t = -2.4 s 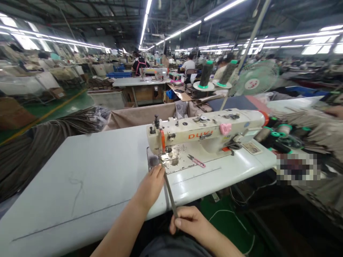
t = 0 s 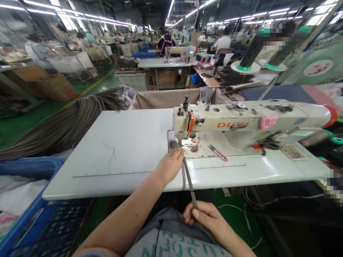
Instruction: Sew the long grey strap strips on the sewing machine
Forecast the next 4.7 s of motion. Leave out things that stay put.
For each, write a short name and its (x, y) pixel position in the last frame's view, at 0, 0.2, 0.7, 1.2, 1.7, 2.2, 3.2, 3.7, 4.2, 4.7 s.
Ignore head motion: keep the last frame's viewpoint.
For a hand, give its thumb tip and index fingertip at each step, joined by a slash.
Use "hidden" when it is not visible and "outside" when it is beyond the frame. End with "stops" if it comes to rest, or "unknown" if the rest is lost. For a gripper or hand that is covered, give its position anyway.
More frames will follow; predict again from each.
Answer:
right hand: (193, 208)/(185, 214) (186, 221)/(184, 231) (192, 209)/(185, 208) (189, 211)/(189, 224) (192, 213)/(190, 226) (191, 201)/(185, 201) (192, 212)/(188, 221) (193, 216)/(190, 229) (194, 219)/(191, 225) (181, 215)/(180, 220)

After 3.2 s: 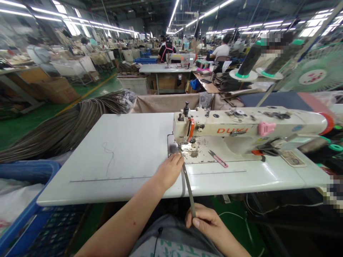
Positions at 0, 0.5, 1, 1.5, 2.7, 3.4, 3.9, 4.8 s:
right hand: (192, 220)/(187, 229) (193, 224)/(189, 238) (194, 227)/(190, 233) (180, 222)/(179, 228) (199, 233)/(191, 241) (191, 227)/(182, 223) (190, 213)/(186, 222) (195, 229)/(191, 239)

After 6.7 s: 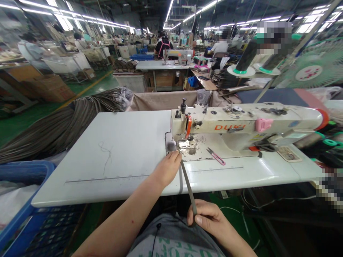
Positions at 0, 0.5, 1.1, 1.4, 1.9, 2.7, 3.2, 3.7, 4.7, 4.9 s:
long grey strap strip: (189, 186) (189, 186) (186, 179) (184, 179) (194, 185) (187, 187) (188, 185) (187, 180) (183, 176) (183, 177)
left hand: (177, 161)/(181, 156) (178, 161)/(182, 156) (178, 161)/(182, 156) (178, 161)/(182, 155) (178, 160)/(181, 156) (177, 160)/(182, 155) (178, 161)/(182, 156) (178, 163)/(183, 157) (176, 196)/(180, 191) (177, 197)/(181, 191)
right hand: (194, 217)/(189, 225) (195, 222)/(191, 230) (187, 201)/(182, 188) (182, 207)/(178, 206) (201, 201)/(191, 214) (191, 223)/(189, 232) (189, 208)/(185, 210) (192, 188)/(183, 186) (186, 191)/(180, 186) (184, 197)/(181, 186)

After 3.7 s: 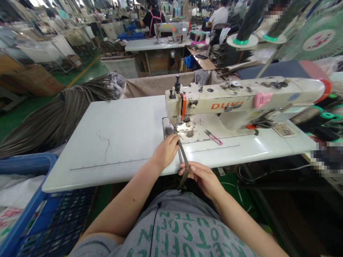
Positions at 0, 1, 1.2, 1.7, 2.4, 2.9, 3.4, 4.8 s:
long grey strap strip: (185, 160) (181, 157) (181, 157) (181, 158) (182, 159) (180, 156) (181, 171) (187, 165)
left hand: (177, 145)/(181, 140) (176, 174)/(180, 170) (177, 175)/(180, 170) (182, 174)/(182, 170) (179, 176)/(177, 172) (176, 171)/(175, 161) (171, 165)/(176, 157) (177, 144)/(179, 142)
right hand: (190, 166)/(182, 165) (185, 169)/(179, 165) (183, 174)/(180, 165) (186, 172)/(180, 166) (185, 178)/(182, 166) (187, 174)/(188, 170) (189, 185)/(190, 185) (190, 186)/(185, 202)

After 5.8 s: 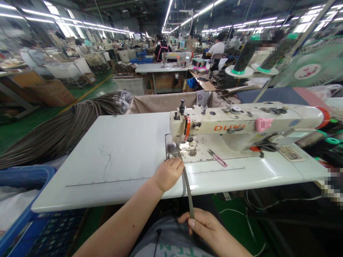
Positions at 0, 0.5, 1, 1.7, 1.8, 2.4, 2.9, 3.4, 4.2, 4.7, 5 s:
long grey strap strip: (189, 190) (188, 190) (193, 188) (190, 191) (191, 190) (189, 189) (190, 189) (185, 182) (188, 190) stops
left hand: (181, 166)/(183, 166) (181, 165)/(184, 165) (184, 170)/(182, 173) (180, 167)/(184, 164) (180, 167)/(185, 164) (178, 167)/(185, 161) (179, 166)/(184, 158) (176, 167)/(181, 165) (177, 167)/(181, 165) (179, 163)/(186, 156) (179, 163)/(184, 156)
right hand: (188, 218)/(179, 222) (186, 220)/(180, 227) (196, 211)/(196, 209) (191, 223)/(189, 228) (192, 223)/(190, 228) (192, 215)/(191, 232) (194, 218)/(192, 227) (193, 203)/(185, 207) (200, 224)/(192, 233) (193, 218)/(191, 234) (191, 218)/(191, 235)

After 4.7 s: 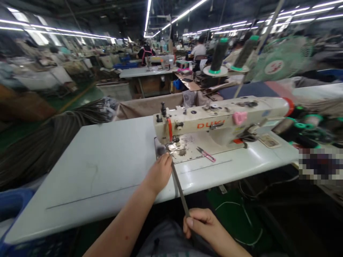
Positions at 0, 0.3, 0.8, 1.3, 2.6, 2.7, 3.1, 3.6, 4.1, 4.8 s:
left hand: (169, 164)/(175, 157) (169, 164)/(173, 157) (169, 167)/(173, 161) (167, 168)/(172, 166) (169, 164)/(172, 160) stops
right hand: (184, 217)/(184, 234) (183, 218)/(185, 235) (180, 210)/(177, 211) (188, 216)/(183, 226) (184, 219)/(184, 231) (182, 218)/(182, 223) (182, 213)/(180, 224) (183, 218)/(182, 235) (185, 216)/(185, 234) (181, 216)/(180, 219)

